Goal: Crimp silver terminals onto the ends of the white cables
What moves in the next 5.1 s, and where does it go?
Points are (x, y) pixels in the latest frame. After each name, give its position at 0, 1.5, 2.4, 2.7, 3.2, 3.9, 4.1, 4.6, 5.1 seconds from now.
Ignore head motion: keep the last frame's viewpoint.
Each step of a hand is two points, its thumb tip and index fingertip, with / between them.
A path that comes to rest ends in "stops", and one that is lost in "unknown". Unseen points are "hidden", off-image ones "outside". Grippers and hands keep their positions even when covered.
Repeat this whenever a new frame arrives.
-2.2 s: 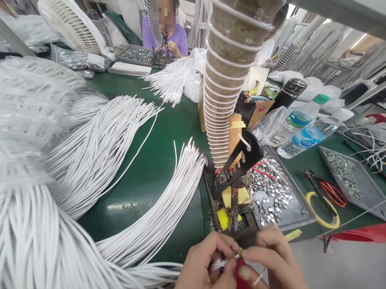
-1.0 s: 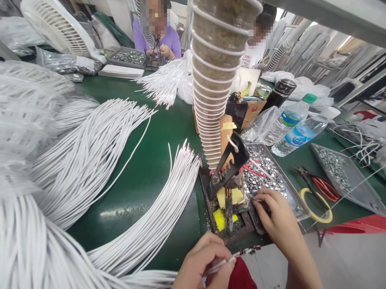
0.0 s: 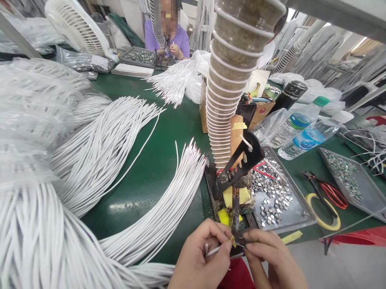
handful of white cables: (213, 250) (214, 251) (220, 278) (225, 268) (230, 256) (215, 254) (214, 249) stops
thin solder wire: (242, 247) (246, 251) (336, 231) (324, 232) (265, 217) (242, 249) (241, 243) (244, 242) (240, 243)
small silver terminal: hidden hidden hidden hidden (261, 207) (240, 241) (239, 237) (239, 238) (238, 234)
right hand: (249, 246)/(246, 250) (254, 251)/(252, 257) outside/(234, 281) (268, 213)/(263, 210) (265, 213)/(262, 214) (250, 250)/(246, 252) (248, 248)/(247, 251) (246, 243)/(243, 250) (249, 247)/(245, 250)

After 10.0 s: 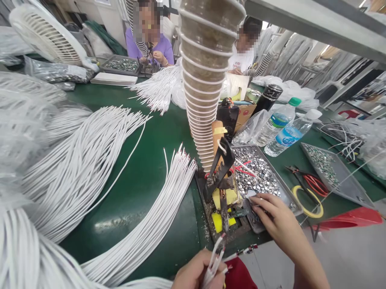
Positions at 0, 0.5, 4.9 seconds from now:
thin solder wire: (305, 221) (246, 251) (303, 215)
right hand: (258, 204)/(252, 202) (247, 239)/(244, 243) (256, 205)/(255, 207)

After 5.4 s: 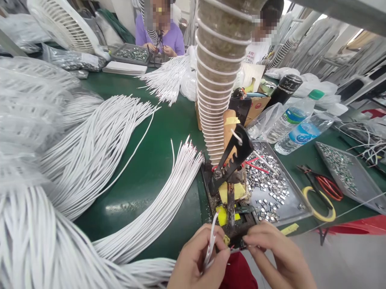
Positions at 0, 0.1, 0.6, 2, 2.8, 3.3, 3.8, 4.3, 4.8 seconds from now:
handful of white cables: (210, 247) (211, 248) (208, 243) (224, 257) (236, 262) (231, 262) (213, 255) (212, 253) (209, 252)
thin solder wire: (248, 248) (247, 252) (241, 246) (266, 261) (260, 261) (254, 258) (312, 222) (247, 248) (241, 245)
small silver terminal: hidden hidden hidden hidden hidden hidden (259, 203) (241, 238) (239, 239)
left hand: (229, 247)/(226, 262) (230, 248)/(227, 263) (231, 245)/(226, 254) (234, 258)/(236, 270) (241, 266)/(249, 268) (234, 263)/(239, 278) (222, 248)/(227, 251) (227, 245)/(225, 258) (228, 241)/(225, 253)
right hand: (253, 241)/(247, 246) (247, 244)/(241, 249) (250, 247)/(246, 249) (253, 251)/(252, 242) (252, 253)/(251, 258) (250, 250)/(245, 252) (263, 205)/(261, 207) (247, 239)/(245, 242) (250, 244)/(242, 243)

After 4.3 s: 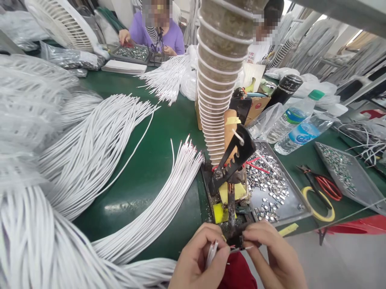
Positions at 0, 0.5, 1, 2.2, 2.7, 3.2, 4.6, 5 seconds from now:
handful of white cables: (212, 254) (209, 253) (205, 244) (221, 266) (217, 264) (214, 261) (206, 245) (206, 244)
thin solder wire: (247, 248) (241, 245) (239, 238) (245, 269) (264, 228) (308, 212) (244, 247) (240, 245)
small silver terminal: hidden hidden hidden hidden hidden (256, 206) (243, 238) (236, 237)
left hand: (227, 245)/(225, 258) (228, 241)/(226, 253) (225, 231)/(222, 245) (227, 265)/(234, 273) unknown
right hand: (248, 239)/(245, 242) (250, 244)/(242, 243) (244, 242)/(241, 246) (235, 261)/(236, 265) (265, 223)/(257, 220) (262, 206)/(261, 208) (254, 245)/(249, 248) (248, 248)/(247, 253)

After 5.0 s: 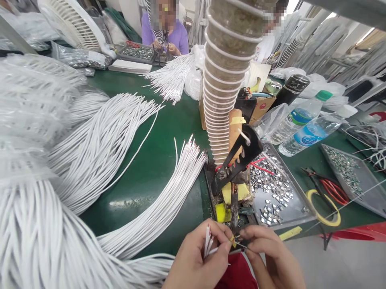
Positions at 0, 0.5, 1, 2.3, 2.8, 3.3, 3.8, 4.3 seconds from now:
handful of white cables: (208, 243) (206, 239) (207, 238) (230, 264) (223, 260) (216, 257) (214, 249) (213, 249)
thin solder wire: (242, 246) (241, 240) (239, 240) (250, 275) (308, 229) (267, 216) (248, 251) (248, 250)
small silver terminal: hidden hidden hidden hidden hidden (264, 209) (239, 242) (238, 239)
right hand: (250, 249)/(249, 254) (247, 247)/(246, 250) (246, 242)/(245, 248) (241, 261)/(243, 263) (262, 225)/(253, 223) (268, 214)/(264, 212) (246, 245)/(242, 246) (246, 247)/(241, 242)

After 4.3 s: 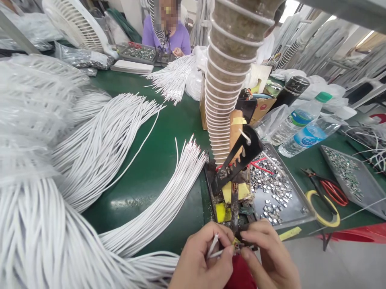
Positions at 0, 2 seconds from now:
handful of white cables: (213, 247) (229, 258)
thin solder wire: (247, 248) (250, 267)
right hand: (246, 245)/(241, 241) (240, 260)/(237, 260)

